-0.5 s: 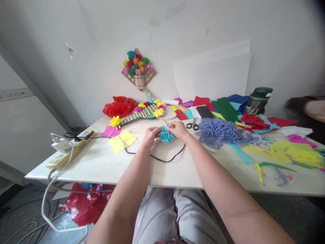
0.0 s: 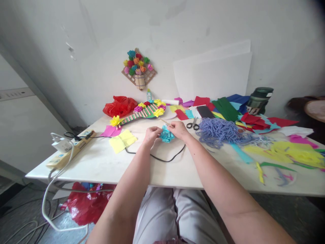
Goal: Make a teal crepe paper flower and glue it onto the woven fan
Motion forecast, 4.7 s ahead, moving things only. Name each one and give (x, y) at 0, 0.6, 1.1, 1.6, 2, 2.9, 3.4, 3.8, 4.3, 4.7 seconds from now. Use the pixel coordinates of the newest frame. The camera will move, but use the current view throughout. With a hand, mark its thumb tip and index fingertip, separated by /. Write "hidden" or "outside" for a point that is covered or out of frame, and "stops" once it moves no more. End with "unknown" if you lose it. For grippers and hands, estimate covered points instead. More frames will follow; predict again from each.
left hand: (163, 129)/(162, 132) (163, 130)/(164, 132) (168, 136)/(165, 132) stops

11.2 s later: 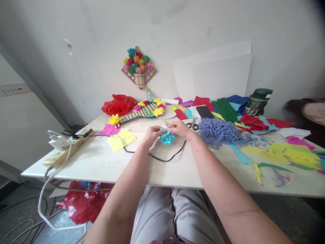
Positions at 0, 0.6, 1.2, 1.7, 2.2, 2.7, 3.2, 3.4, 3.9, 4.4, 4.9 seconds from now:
left hand: (168, 131)/(164, 132) (168, 130)/(163, 133) (164, 131)/(162, 133) (163, 131)/(163, 134) (164, 132)/(164, 135) (163, 131)/(164, 133) (162, 132)/(164, 132) (161, 133)/(163, 133) (162, 130)/(164, 131) stops
right hand: (168, 130)/(168, 130) (167, 133)/(171, 132) (168, 131)/(169, 130) (165, 127)/(169, 132) (165, 131)/(162, 131) (165, 132)/(162, 132) unknown

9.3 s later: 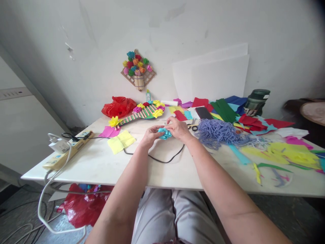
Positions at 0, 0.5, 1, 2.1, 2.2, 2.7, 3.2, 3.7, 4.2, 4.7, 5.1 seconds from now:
teal crepe paper flower: (165, 133) (163, 132) (161, 131) (161, 131) (161, 131) (161, 131) (159, 130) (158, 128) (154, 127) stops
thin wooden stick: (167, 127) (167, 126) (167, 126) (167, 127) (167, 127) (168, 127) (171, 127) (203, 138) (203, 139) (203, 139) hidden
white hot glue gun: hidden hidden hidden hidden hidden (170, 133) (170, 133) (170, 133) (167, 132) (176, 117) (174, 120)
left hand: (165, 133)/(163, 127) (165, 132)/(163, 126) (163, 131)/(162, 126) (164, 132)/(162, 127) (164, 132)/(162, 126) (162, 131)/(160, 126) (161, 130)/(159, 125) (159, 128)/(156, 124) stops
right hand: (166, 128)/(165, 131) (167, 127)/(165, 126) (167, 127)/(165, 125) (166, 128)/(166, 129) (167, 127)/(167, 128) (168, 127)/(168, 128) (171, 127)/(171, 128) (186, 129)/(184, 130) (172, 136)/(170, 130) (173, 124)/(175, 126) (174, 128)/(178, 130)

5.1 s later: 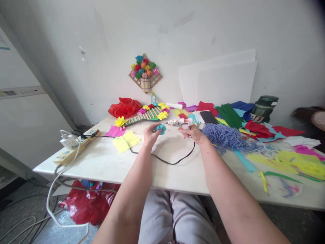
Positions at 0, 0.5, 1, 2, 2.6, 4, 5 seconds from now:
white hot glue gun: (180, 123) (179, 125) (179, 125) (179, 124) (181, 122) (170, 134) (170, 134)
right hand: (179, 131)/(182, 133) (178, 132)/(181, 134) (177, 132)/(181, 134) (177, 131)/(182, 134) (179, 128)/(185, 132) (194, 135)/(191, 134) (177, 127)/(177, 127)

